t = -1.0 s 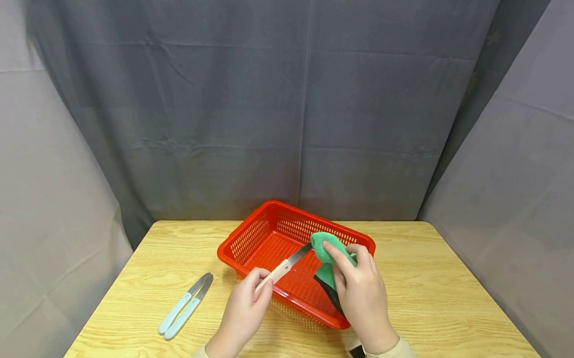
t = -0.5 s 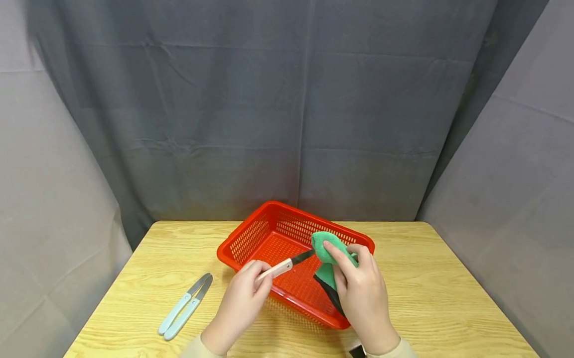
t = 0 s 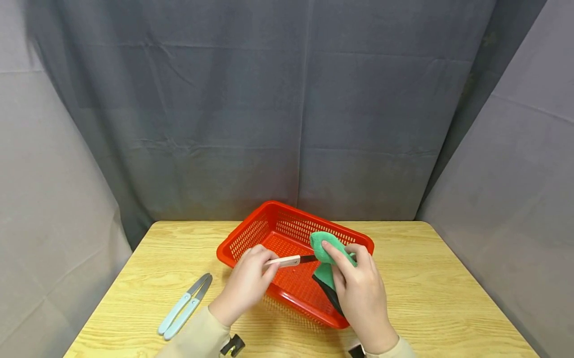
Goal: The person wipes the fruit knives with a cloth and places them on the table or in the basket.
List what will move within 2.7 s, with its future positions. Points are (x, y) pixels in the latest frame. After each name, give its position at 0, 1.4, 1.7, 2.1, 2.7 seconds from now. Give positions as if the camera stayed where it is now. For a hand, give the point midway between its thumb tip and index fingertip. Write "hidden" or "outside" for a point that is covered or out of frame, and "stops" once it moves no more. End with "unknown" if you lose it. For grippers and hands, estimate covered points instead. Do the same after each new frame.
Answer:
white-handled fruit knife: (292, 261) (293, 273) (292, 273) (290, 276) (289, 276)
right hand: (335, 252) (345, 247) stops

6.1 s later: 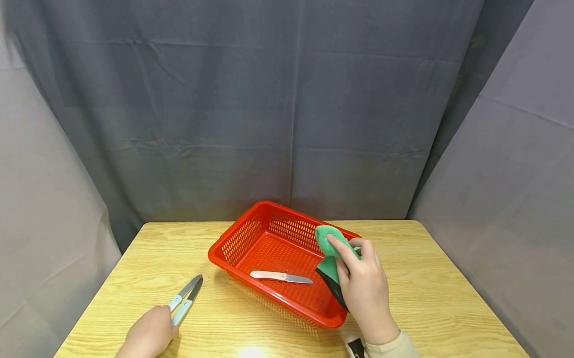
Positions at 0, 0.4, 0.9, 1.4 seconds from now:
light blue-handled fruit knife: (184, 309) (183, 296) (196, 272) (221, 260)
left hand: (186, 324) (188, 314) (202, 291) (228, 277)

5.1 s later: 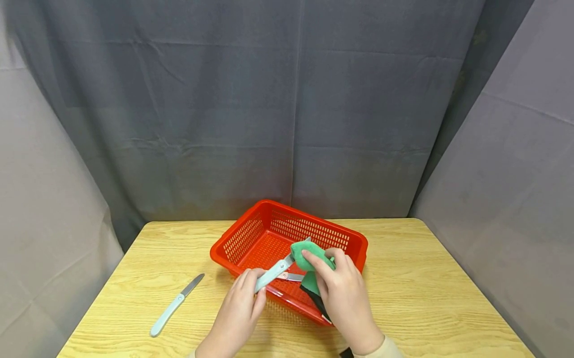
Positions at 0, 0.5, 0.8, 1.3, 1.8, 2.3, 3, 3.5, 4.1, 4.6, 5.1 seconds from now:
green cloth: (312, 271) (322, 264) (321, 263) (308, 271) (306, 273) (306, 275) (314, 269) (321, 266) (323, 262) (312, 269) (308, 273)
right hand: (317, 261) (328, 253) (329, 252) (314, 263) (311, 265) (310, 266) (319, 259) (327, 254) (330, 252) (319, 260) (313, 265)

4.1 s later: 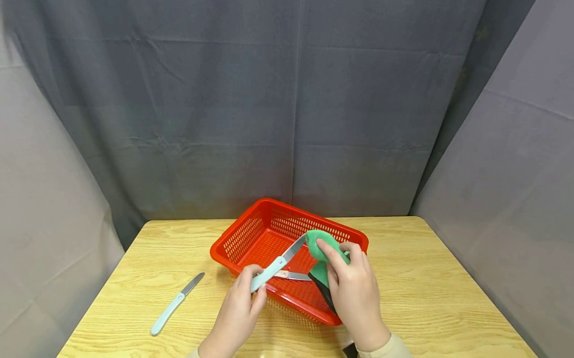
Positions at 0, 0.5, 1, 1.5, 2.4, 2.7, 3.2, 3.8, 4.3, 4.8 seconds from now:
green cloth: (324, 261) (313, 268) (308, 272) (308, 273) (324, 263) (320, 264) (311, 272) (311, 272) (321, 266) (329, 262)
right hand: (330, 251) (319, 259) (313, 264) (312, 264) (330, 252) (327, 254) (315, 263) (315, 263) (326, 255) (334, 251)

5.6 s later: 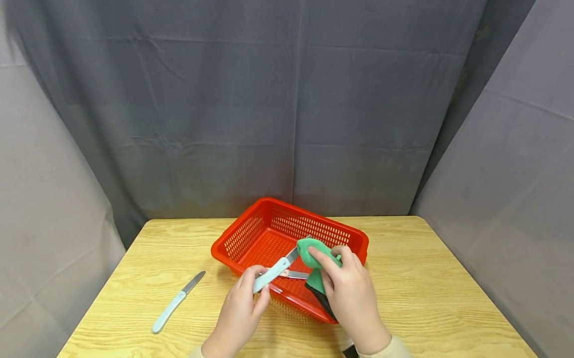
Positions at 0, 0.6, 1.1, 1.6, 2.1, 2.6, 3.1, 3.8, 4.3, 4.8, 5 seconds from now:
green cloth: (317, 266) (309, 273) (318, 268) (331, 262) (332, 259) (332, 259) (332, 259) (331, 260) (327, 262) (315, 269) (313, 271)
right hand: (322, 258) (312, 265) (323, 258) (336, 251) (337, 249) (337, 249) (338, 249) (336, 250) (332, 252) (319, 260) (316, 263)

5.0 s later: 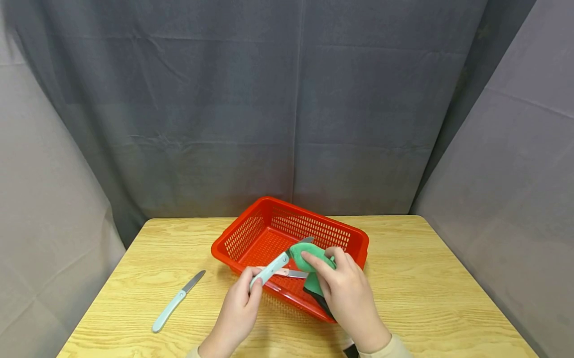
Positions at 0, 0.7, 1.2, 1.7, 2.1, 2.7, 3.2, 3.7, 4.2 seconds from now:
green cloth: (313, 271) (317, 267) (325, 262) (322, 264) (316, 268) (312, 271) (317, 267) (323, 262) (313, 268)
right hand: (316, 262) (322, 257) (330, 252) (328, 254) (321, 259) (315, 262) (323, 257) (329, 252) (319, 259)

